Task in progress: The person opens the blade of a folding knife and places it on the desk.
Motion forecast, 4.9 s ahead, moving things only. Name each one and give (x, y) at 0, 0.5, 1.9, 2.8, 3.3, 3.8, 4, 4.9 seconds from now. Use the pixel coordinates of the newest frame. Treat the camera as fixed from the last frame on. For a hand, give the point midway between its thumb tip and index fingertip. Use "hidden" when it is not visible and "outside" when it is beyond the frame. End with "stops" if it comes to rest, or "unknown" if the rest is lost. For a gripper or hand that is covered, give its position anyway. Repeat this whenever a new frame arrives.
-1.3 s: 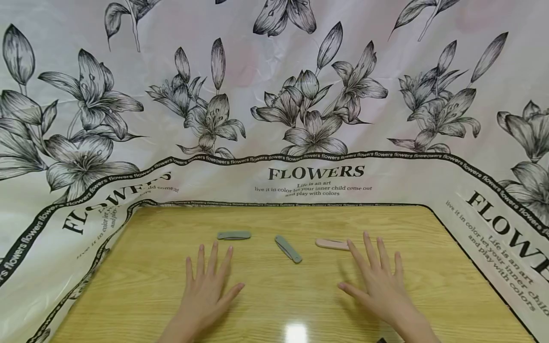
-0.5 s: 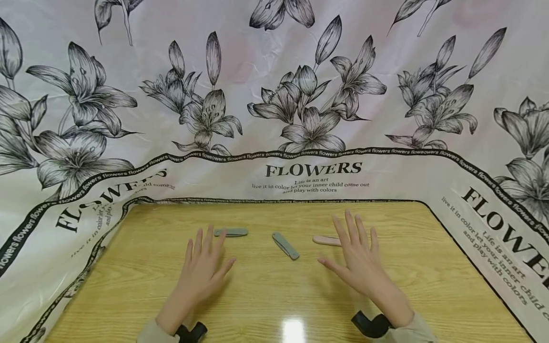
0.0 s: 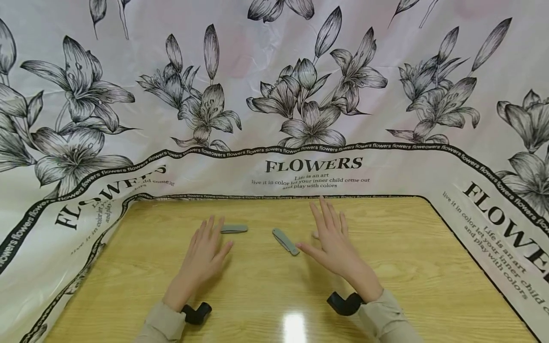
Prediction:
gray-green folding knife: (232, 229) (232, 229) (232, 228) (232, 233) (233, 231) (232, 230) (233, 229) (242, 234)
right hand: (308, 222) (281, 217) (249, 225) (247, 229) (248, 226) (250, 225) (250, 225) (261, 228)

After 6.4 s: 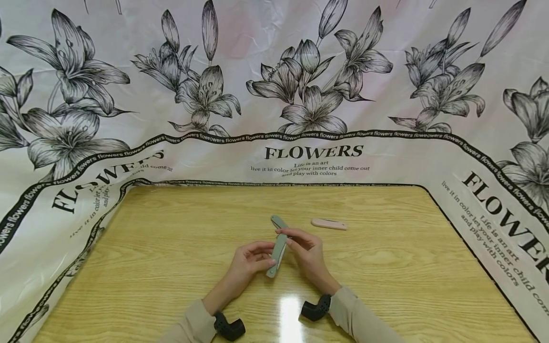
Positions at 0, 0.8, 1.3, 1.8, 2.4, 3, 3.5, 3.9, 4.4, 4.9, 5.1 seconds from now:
gray-green folding knife: (277, 255) (274, 261) (272, 260) (273, 260) (273, 261) (275, 266) (274, 266) (274, 266) (275, 267) (272, 265) (271, 264)
left hand: (280, 252) (278, 259) (277, 257) (278, 255) (279, 256) (279, 253) (275, 251) (273, 249) (275, 248) (269, 245) (266, 243)
right hand: (288, 234) (279, 246) (280, 250) (280, 253) (281, 249) (280, 251) (286, 247) (293, 246) (294, 244) (295, 242) (300, 242)

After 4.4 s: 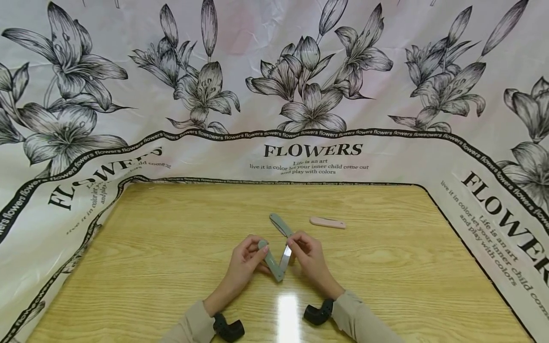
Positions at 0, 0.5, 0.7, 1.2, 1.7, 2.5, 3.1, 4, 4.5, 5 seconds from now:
gray-green folding knife: (274, 265) (271, 263) (269, 262) (274, 258) (275, 250) (274, 246) (272, 248) (282, 261) (282, 268) (282, 271)
left hand: (273, 246) (268, 243) (264, 241) (263, 241) (257, 237) (252, 235) (249, 235) (263, 255) (264, 261) (264, 263)
right hand: (292, 242) (294, 241) (299, 240) (313, 242) (315, 244) (311, 251) (308, 255) (321, 258) (318, 265) (319, 267)

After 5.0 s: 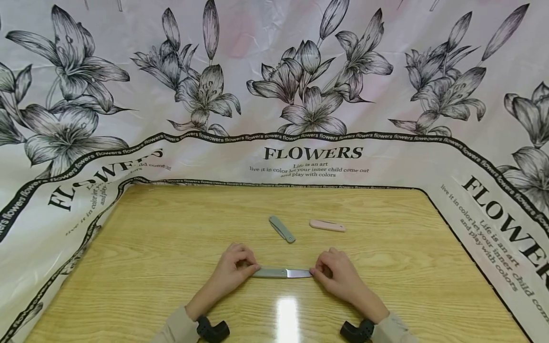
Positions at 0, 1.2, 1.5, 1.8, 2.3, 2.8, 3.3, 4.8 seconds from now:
left hand: (264, 266) (270, 270) (269, 265) (266, 253) (266, 229) (273, 224) (272, 229) (269, 235)
right hand: (319, 270) (314, 272) (314, 268) (311, 258) (298, 237) (289, 234) (291, 235) (298, 231)

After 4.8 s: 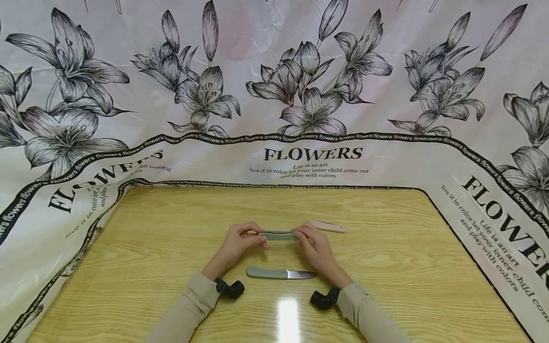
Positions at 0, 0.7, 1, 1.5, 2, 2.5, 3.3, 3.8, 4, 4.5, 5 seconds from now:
gray-green folding knife: (279, 235) (280, 247) (280, 249) (281, 248) (281, 247) (281, 248) stops
left hand: (270, 236) (271, 248) (272, 251) (272, 250) (271, 251) (272, 252) stops
right hand: (298, 232) (287, 243) (284, 246) (286, 244) (287, 243) (285, 244) stops

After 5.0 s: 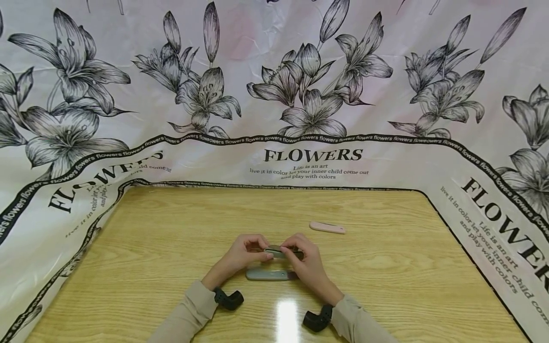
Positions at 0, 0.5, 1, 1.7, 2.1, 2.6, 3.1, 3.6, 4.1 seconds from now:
left hand: (275, 254) (275, 254) (275, 254) (273, 251) (272, 248) (272, 248) (272, 247) (271, 247) (269, 244)
right hand: (285, 248) (287, 246) (288, 246) (294, 242) (299, 240) (301, 238) (307, 237) (312, 232) (315, 232)

